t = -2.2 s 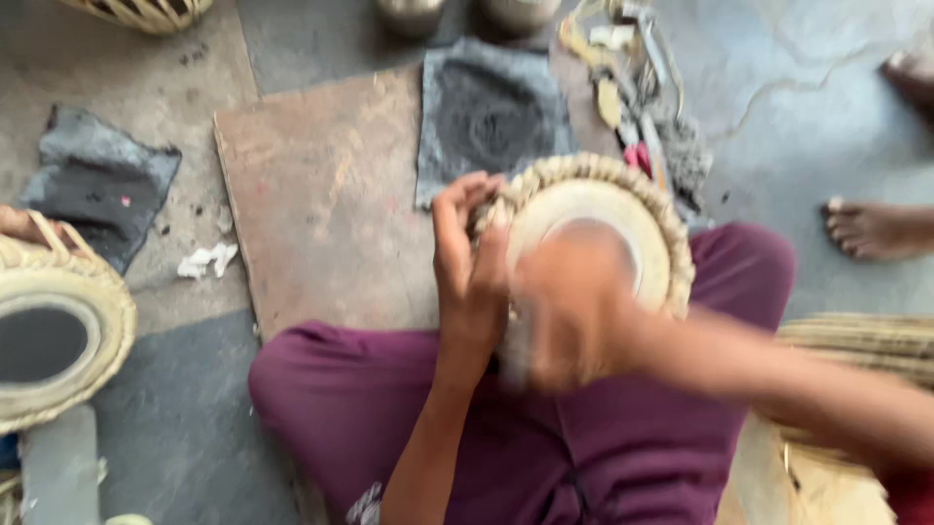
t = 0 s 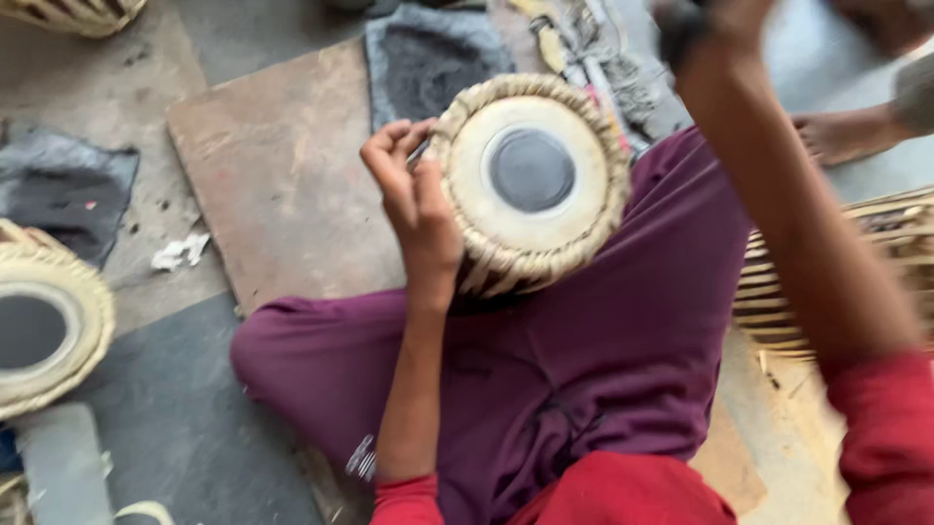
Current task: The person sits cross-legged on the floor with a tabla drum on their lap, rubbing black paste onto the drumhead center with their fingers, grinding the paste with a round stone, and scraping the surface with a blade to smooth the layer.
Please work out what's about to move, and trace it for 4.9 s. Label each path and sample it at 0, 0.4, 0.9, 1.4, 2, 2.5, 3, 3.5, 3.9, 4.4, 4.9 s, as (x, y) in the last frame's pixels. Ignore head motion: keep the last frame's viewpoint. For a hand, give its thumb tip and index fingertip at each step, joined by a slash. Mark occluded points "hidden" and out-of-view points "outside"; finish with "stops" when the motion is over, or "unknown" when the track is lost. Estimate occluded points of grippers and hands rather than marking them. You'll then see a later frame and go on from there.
tabla drum with braided rim: (530, 175) (521, 184) (524, 193) (524, 197) (519, 185) (519, 185) (519, 185) (519, 185) (519, 185) (547, 164) (546, 132)
round black polishing stone: hidden (559, 446) hidden hidden hidden hidden hidden hidden hidden (525, 169) (547, 191)
left hand: (426, 159)/(406, 126) (451, 169)/(415, 138) (459, 175)/(421, 137) (455, 173)/(422, 131) (541, 201)/(504, 186) (615, 282)/(553, 201) (603, 279)/(522, 219) (546, 246)/(521, 186) (480, 223)/(444, 174) (514, 232)/(449, 193) (519, 192)/(470, 149)

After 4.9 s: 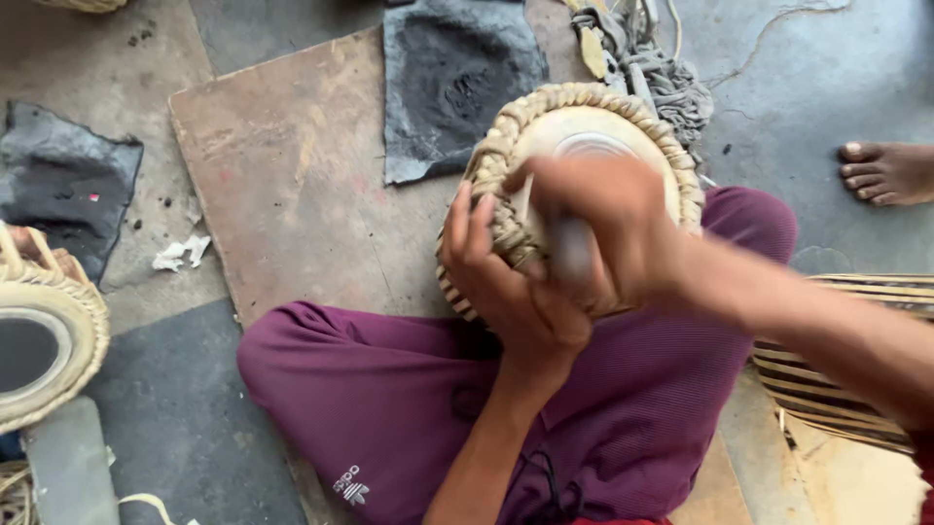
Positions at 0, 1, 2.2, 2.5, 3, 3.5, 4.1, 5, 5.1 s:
tabla drum with braided rim: (576, 197) (578, 211) (573, 210) (573, 214) (557, 260) (550, 262) (554, 252) (553, 268) (553, 268)
round black polishing stone: (571, 251) (545, 189) (534, 259) (523, 284) (693, 104) (684, 261) (514, 423) (496, 273) (498, 279)
left hand: (538, 258)/(486, 198) (536, 290)/(454, 219) (527, 290)/(456, 230) (527, 297)/(463, 246) (508, 336)/(451, 292) (489, 336)/(430, 286) (457, 310)/(411, 255) (516, 249)/(501, 237) (525, 219)/(518, 200)
right hand: (574, 117)/(556, 102) (564, 127)/(545, 92) (564, 123)/(549, 78) (542, 139)/(554, 93) (800, 28)/(746, 34) (795, 195)/(714, 205) (503, 276)/(499, 207) (680, 29)/outside (635, 41)/(569, 31)

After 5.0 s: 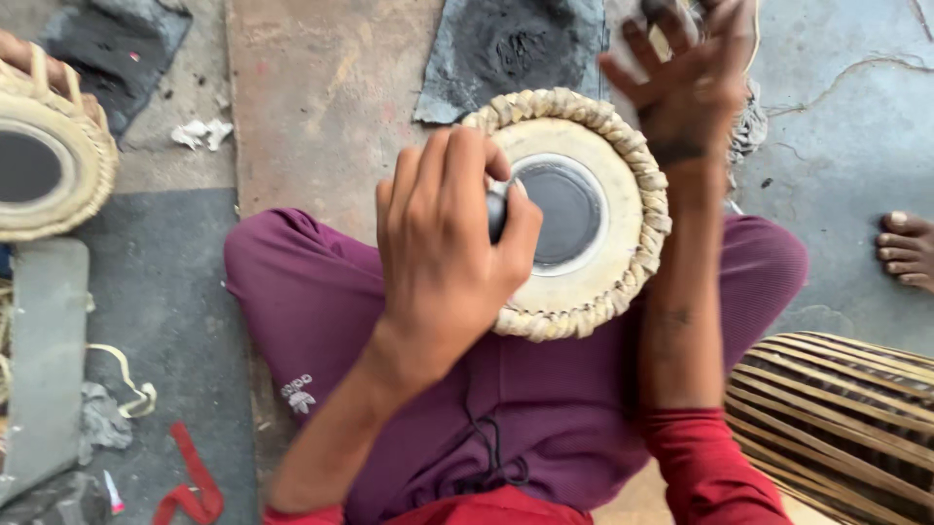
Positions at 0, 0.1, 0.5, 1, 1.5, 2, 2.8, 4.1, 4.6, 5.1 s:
round black polishing stone: (493, 214) (494, 219) (497, 241) (502, 274) (507, 314) (505, 306) (499, 300) stops
left hand: (520, 197)/(508, 179) (538, 172)/(535, 147) (680, 208)/(702, 184) (636, 328)/(649, 316) (534, 302)/(500, 278) (486, 345)/(450, 314) (465, 295)/(447, 273) (464, 317)/(446, 301) (460, 303)/(452, 292) (460, 304)/(452, 294)
right hand: (752, 19)/outside (704, 25)/(640, 2) (625, 55)/(569, 49) (695, 17)/(690, 7) (550, 68)/(523, 20) (531, 83)/(515, 62) (557, 45)/(559, 17) (519, 79)/(512, 66) (542, 77)/(533, 63) (550, 71)/(534, 50)

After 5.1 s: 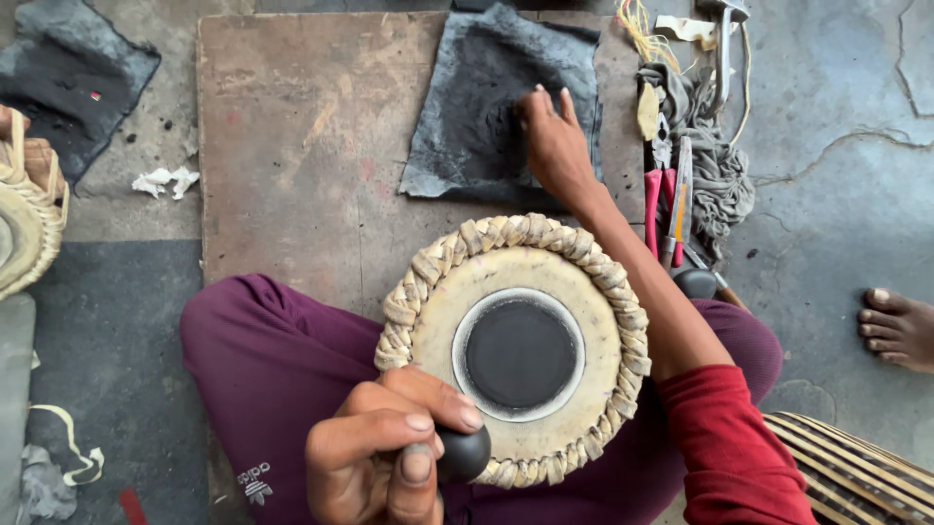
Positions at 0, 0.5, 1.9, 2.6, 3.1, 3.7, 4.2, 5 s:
round black polishing stone: (460, 449) (455, 456) (457, 442) (453, 495) (451, 523) stops
left hand: (417, 447)/(410, 431) (414, 446)/(399, 434) (419, 435)/(407, 422) outside outside (525, 261)/(521, 220) (515, 253)/(510, 219) (511, 256)/(507, 221)
right hand: (537, 124)/(521, 103) (514, 146)/(517, 137) (502, 147)/(500, 135) (586, 106)/(599, 63) (681, 302)/(695, 229) (572, 439)/(553, 412) (605, 409)/(581, 391) (604, 416)/(568, 406)

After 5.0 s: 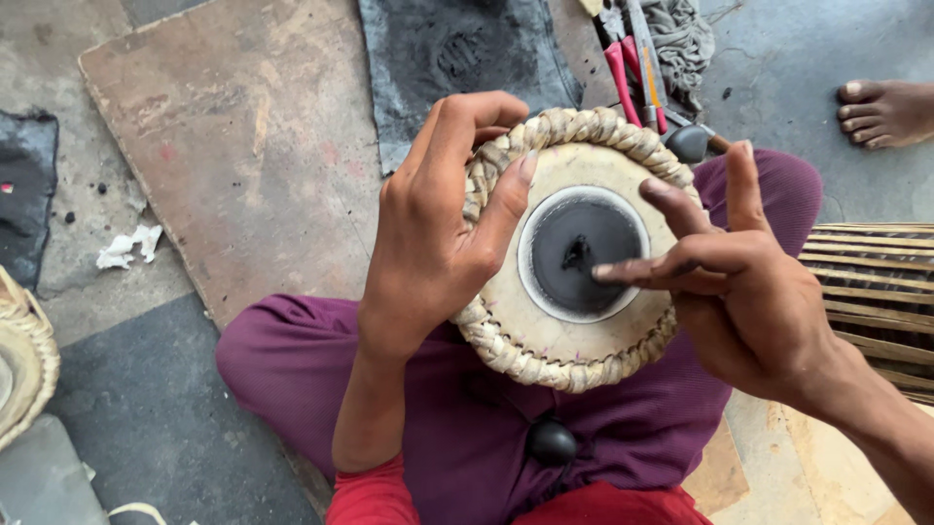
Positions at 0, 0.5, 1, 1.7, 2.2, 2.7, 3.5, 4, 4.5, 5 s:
tabla drum with braided rim: (579, 251) (580, 252) (580, 251) (579, 251) (575, 254) (568, 272) (578, 263) stops
left hand: (525, 161)/(508, 126) (524, 160)/(509, 129) (520, 162)/(506, 130) (520, 164)/(506, 129) (499, 181)/(501, 133) (493, 234)/(501, 198) (505, 189)/(500, 137) (511, 185)/(510, 145) (509, 186)/(508, 145) (504, 188)/(503, 157)
right hand: (654, 288)/(620, 291) (635, 310)/(644, 310) (648, 272)/(650, 294) (701, 217)/(696, 228) (522, 65)/(498, 7) (486, 86)/(461, 52) (655, 230)/(652, 175) (642, 339)/(605, 297) (652, 321)/(603, 289) (632, 320)/(594, 276)

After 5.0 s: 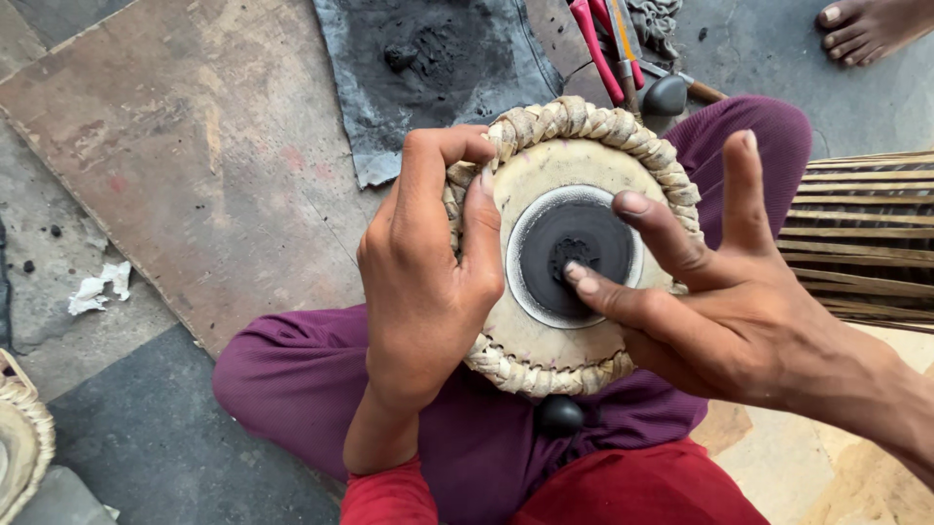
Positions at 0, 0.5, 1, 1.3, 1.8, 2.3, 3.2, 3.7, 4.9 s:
right hand: (625, 297)/(583, 259) (622, 299)/(568, 279) (629, 284)/(580, 272) (626, 269)/(587, 247) (623, 274)/(584, 254) (618, 276)/(581, 246) (604, 281)/(567, 276) (601, 291)/(570, 282) (589, 290)/(565, 272)

